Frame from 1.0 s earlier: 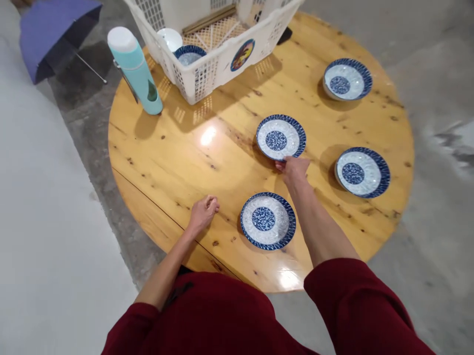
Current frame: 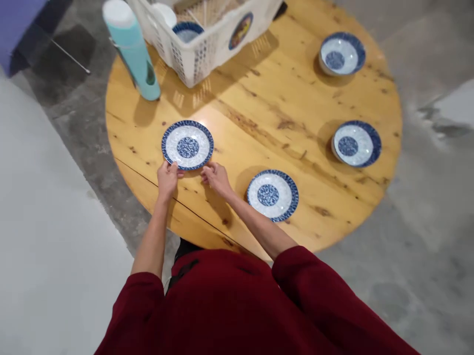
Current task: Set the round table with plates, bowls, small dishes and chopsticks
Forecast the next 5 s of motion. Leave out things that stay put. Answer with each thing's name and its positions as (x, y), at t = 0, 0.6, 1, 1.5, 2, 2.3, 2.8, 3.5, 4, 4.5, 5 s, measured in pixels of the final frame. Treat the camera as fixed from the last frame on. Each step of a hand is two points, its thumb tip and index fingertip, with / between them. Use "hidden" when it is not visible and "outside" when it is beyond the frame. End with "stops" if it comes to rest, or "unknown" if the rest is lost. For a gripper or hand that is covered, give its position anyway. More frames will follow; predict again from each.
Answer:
blue and white patterned plate: (187, 146) (193, 139) (193, 138) (193, 138) (197, 142) (194, 140) (193, 139) (192, 150) (190, 150) (190, 149) (190, 144)
blue and white patterned plate: (272, 195) (272, 195) (276, 189) (278, 191) (281, 196) (282, 193) (280, 192) (275, 202) stops
left hand: (178, 162)/(176, 168) (182, 160)/(181, 159) (184, 160)/(181, 159) (185, 160)/(182, 159) (184, 159)/(181, 159) (180, 160)/(182, 159) (184, 160)/(183, 159) (182, 161)/(180, 164) (181, 161)/(178, 163) (180, 160)/(177, 161) (178, 155)/(176, 157)
right hand: (202, 170)/(203, 170) (262, 213)/(258, 221) (277, 205)/(277, 211) (279, 210)/(280, 213) (279, 213)/(279, 215) (283, 212)/(281, 219) (281, 210)/(280, 217) (278, 229)/(275, 232) (277, 229)/(272, 230) (279, 229)/(273, 230) (282, 227)/(275, 229)

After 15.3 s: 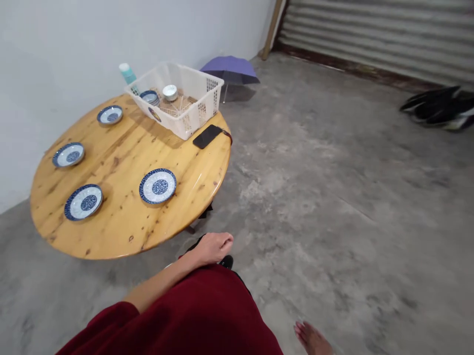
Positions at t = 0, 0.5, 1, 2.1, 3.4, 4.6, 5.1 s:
stack of blue and white bowls: (150, 98) (150, 98) (150, 98) (151, 107) (167, 77) (219, 228) (167, 234)
left hand: (230, 242)/(233, 246) (230, 181)/(234, 185) (185, 154)/(189, 156) (178, 146)/(181, 156) (162, 70)/(156, 85) (215, 239)/(206, 240) (154, 238)/(152, 240)

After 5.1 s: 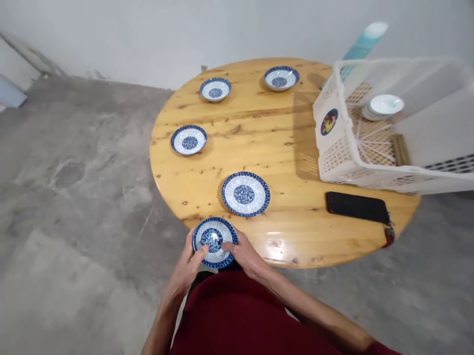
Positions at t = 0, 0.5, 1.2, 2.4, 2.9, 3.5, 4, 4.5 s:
stack of blue and white bowls: (215, 243) (222, 193) (223, 141) (241, 111) stops
small blue and white bowl: hidden hidden hidden hidden hidden (252, 95) (264, 178) (248, 226)
left hand: (206, 241)/(200, 227) (216, 188)/(216, 179) (216, 135)/(224, 134) (234, 107)/(239, 110) (236, 101)/(237, 104) (239, 82)/(247, 76) (258, 153)/(270, 153) (239, 202)/(253, 205)
right hand: (223, 244)/(217, 231) (224, 196)/(227, 188) (217, 142)/(225, 143) (238, 118)/(245, 116) (246, 107)/(249, 116) (260, 98)/(262, 99) (270, 179)/(264, 189) (247, 227)/(238, 233)

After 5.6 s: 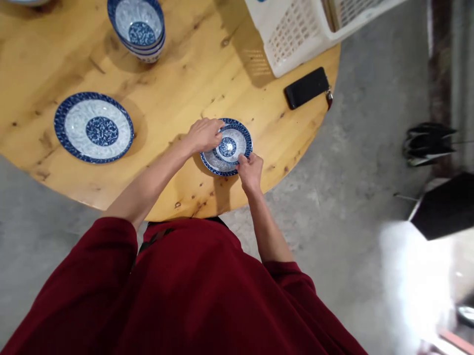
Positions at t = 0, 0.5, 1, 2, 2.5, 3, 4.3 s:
small blue and white bowl: (230, 145) (227, 148) (221, 151) stops
left hand: (217, 138)/(223, 134) (217, 143)/(223, 137) (206, 133)/(208, 127) (90, 238)/(105, 225) (11, 210)/(36, 199) (7, 103)/(34, 105) (33, 21)/(67, 4)

